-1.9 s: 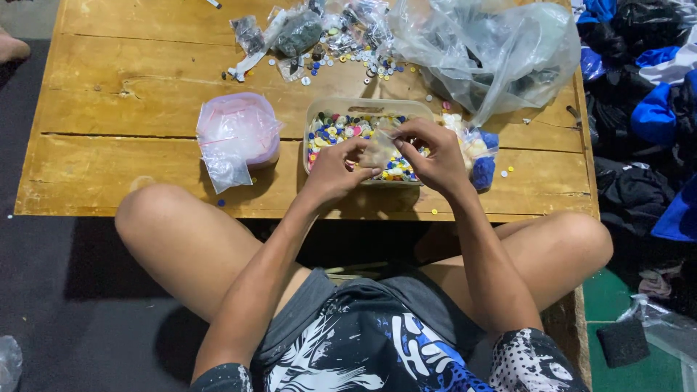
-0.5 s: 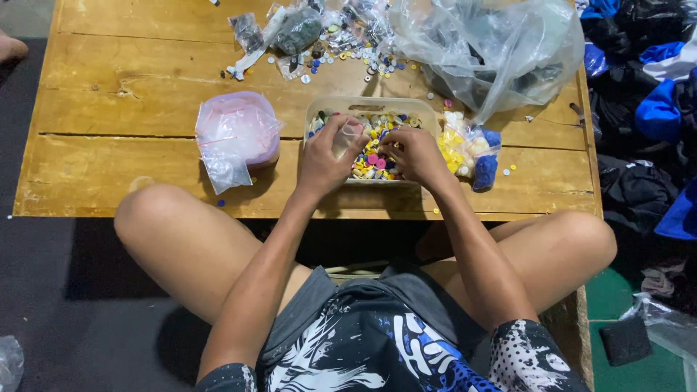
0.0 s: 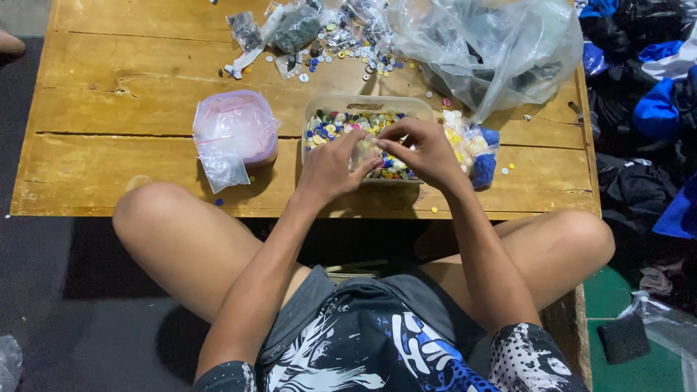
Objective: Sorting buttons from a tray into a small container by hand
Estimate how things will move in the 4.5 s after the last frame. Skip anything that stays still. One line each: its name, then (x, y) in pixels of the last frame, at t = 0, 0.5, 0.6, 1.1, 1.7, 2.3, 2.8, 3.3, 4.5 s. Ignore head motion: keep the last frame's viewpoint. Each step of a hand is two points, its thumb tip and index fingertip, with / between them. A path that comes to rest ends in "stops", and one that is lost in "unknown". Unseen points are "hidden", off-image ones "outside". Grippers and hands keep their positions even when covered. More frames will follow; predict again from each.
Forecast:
small clear zip bag of cream buttons: (365, 152) (329, 132) (324, 131) (335, 132) (343, 132) (342, 135) (357, 144) (364, 149) (374, 149)
left hand: (376, 160)/(367, 134) (346, 125)/(339, 110) (339, 123)/(334, 108) (353, 133)/(342, 109) (362, 135)/(350, 109) (363, 135)/(350, 109) (368, 156)/(362, 128) (372, 162)/(366, 133) (365, 172)/(375, 130)
right hand: (379, 144)/(377, 136) (379, 129)/(372, 121) (375, 139)/(361, 120) (387, 146)/(378, 134) (397, 142)/(386, 129) (370, 149)/(367, 142) (383, 137)/(381, 125) (378, 140)/(373, 130) (400, 146)/(384, 143)

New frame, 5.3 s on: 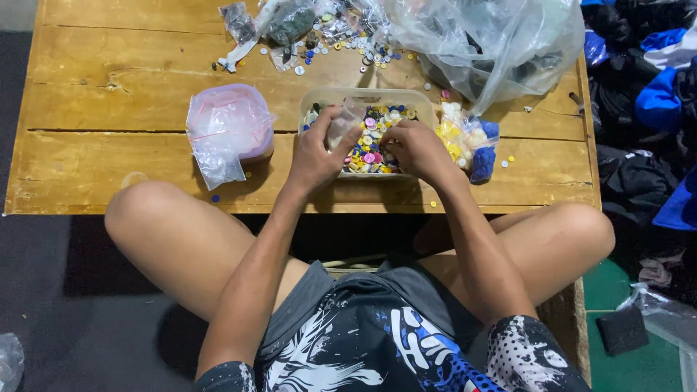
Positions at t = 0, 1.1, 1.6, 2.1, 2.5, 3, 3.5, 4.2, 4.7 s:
small clear zip bag of cream buttons: (344, 124) (365, 144) (341, 132) (345, 137) (348, 138) (359, 143) (349, 144) (346, 139) (342, 138)
left hand: (361, 129)/(349, 113) (381, 154)/(371, 130) (350, 123)/(358, 120) (351, 122)/(358, 121) (371, 135)/(357, 123) (378, 150)/(365, 124) (373, 144)/(363, 127) (369, 137)/(361, 124) (366, 132)/(358, 120)
right hand: (389, 148)/(383, 143) (378, 135)/(375, 130) (388, 164)/(386, 155) (393, 147)/(384, 141) (391, 136)/(390, 113) (388, 134)/(382, 123) (391, 157)/(385, 152) (400, 119)/(396, 110) (391, 127)/(384, 119)

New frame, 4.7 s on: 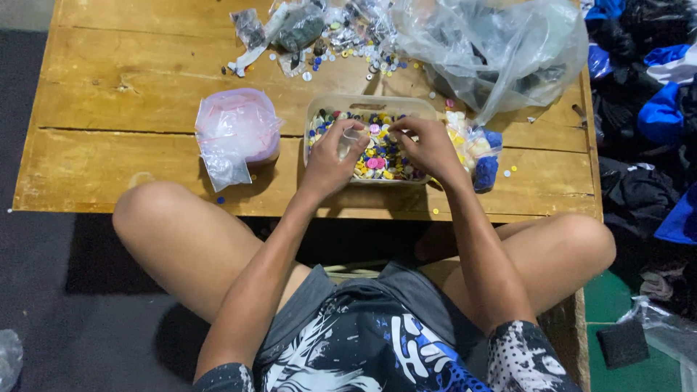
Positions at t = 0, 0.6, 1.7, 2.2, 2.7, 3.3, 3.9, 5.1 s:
small clear zip bag of cream buttons: (347, 144) (362, 147) (363, 153) (349, 150) (344, 147) (342, 146) (342, 146) (351, 151)
left hand: (371, 138)/(363, 126) (378, 155)/(368, 130) (374, 166)/(369, 137) (369, 148)/(360, 135) (362, 145)/(351, 131) (361, 143)/(354, 129) (359, 145)/(352, 129) (372, 157)/(360, 134)
right hand: (396, 133)/(388, 126) (403, 129)/(404, 120) (378, 147)/(372, 136) (392, 121)/(391, 112) (361, 146)/(364, 139) (397, 143)/(390, 135) (390, 150)/(389, 138) (389, 134)/(384, 127)

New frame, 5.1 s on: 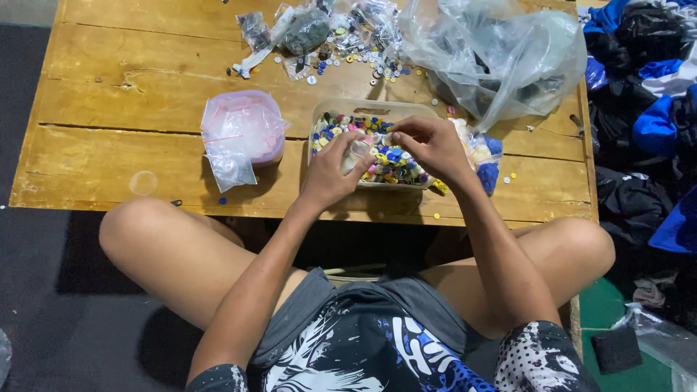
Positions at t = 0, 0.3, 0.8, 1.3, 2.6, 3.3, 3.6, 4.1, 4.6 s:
small clear zip bag of cream buttons: (356, 154) (356, 154) (334, 144) (335, 144) (341, 147) (353, 150) (354, 150) (360, 159) (361, 159)
left hand: (377, 159)/(365, 137) (372, 158)/(365, 137) (350, 136)/(345, 127) (350, 135)/(348, 127) (358, 140)/(356, 128) (374, 160)/(360, 133) (375, 154)/(358, 123) (364, 176)/(362, 150) (371, 181)/(370, 152)
right hand: (394, 137)/(389, 130) (378, 130)/(374, 123) (364, 141)/(360, 134) (373, 139)/(370, 135) (369, 142)/(361, 135) (375, 135)/(373, 122) (367, 153)/(361, 137) (379, 151)/(372, 142) (385, 147)/(376, 138)

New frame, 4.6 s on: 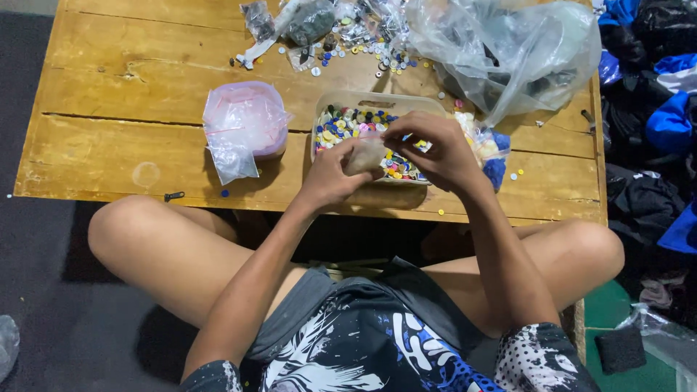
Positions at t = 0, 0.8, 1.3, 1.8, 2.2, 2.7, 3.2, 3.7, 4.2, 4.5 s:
small clear zip bag of cream buttons: (366, 155) (345, 148) (348, 152) (369, 156) (355, 155) (363, 159) (358, 156) (307, 133) (311, 132) (319, 136)
left hand: (375, 177)/(375, 148) (368, 150)/(354, 134) (370, 152)/(358, 140) (384, 169)/(375, 142) (376, 155)/(368, 140) (385, 163)/(375, 149) (376, 158)/(372, 146) (316, 120)/(318, 116) (325, 124)/(326, 118) (335, 130)/(332, 123)
right hand: (390, 143)/(381, 133) (416, 171)/(417, 164) (413, 153)/(404, 145) (391, 144)/(386, 136) (429, 159)/(425, 154) (415, 153)/(409, 150) (393, 140)/(386, 133) (326, 160)/(320, 130) (386, 153)/(380, 142) (405, 141)/(394, 130)

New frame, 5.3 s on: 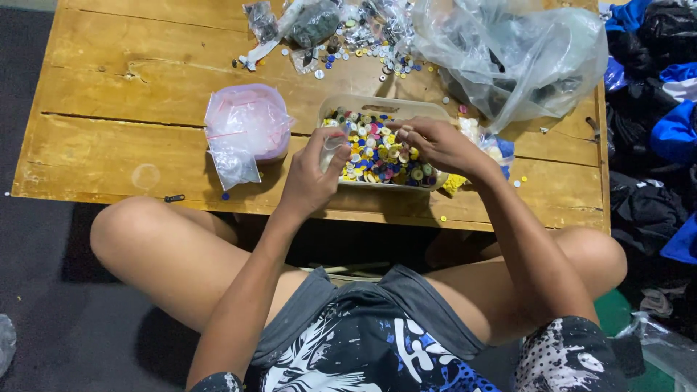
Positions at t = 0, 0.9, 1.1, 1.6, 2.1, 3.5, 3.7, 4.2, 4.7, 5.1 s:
small clear zip bag of cream buttons: (332, 150) (369, 156) (361, 152) (356, 154) (363, 154) (357, 156) (357, 153) (363, 156) (353, 150) (354, 135)
left hand: (349, 146)/(344, 136) (373, 167)/(375, 146) (374, 155)/(371, 144) (373, 155)/(366, 143) (378, 163)/(370, 145) (371, 159)/(367, 145) (370, 156)/(366, 146) (370, 168)/(367, 148) (358, 166)/(361, 131) (360, 157)/(353, 126)
right hand: (401, 134)/(385, 127) (387, 143)/(377, 136) (402, 135)/(391, 131) (392, 155)/(387, 148) (389, 144)/(383, 131) (383, 126)/(377, 116) (388, 142)/(382, 132) (381, 135)/(377, 124) (379, 118)/(374, 117) (373, 143)/(372, 138)

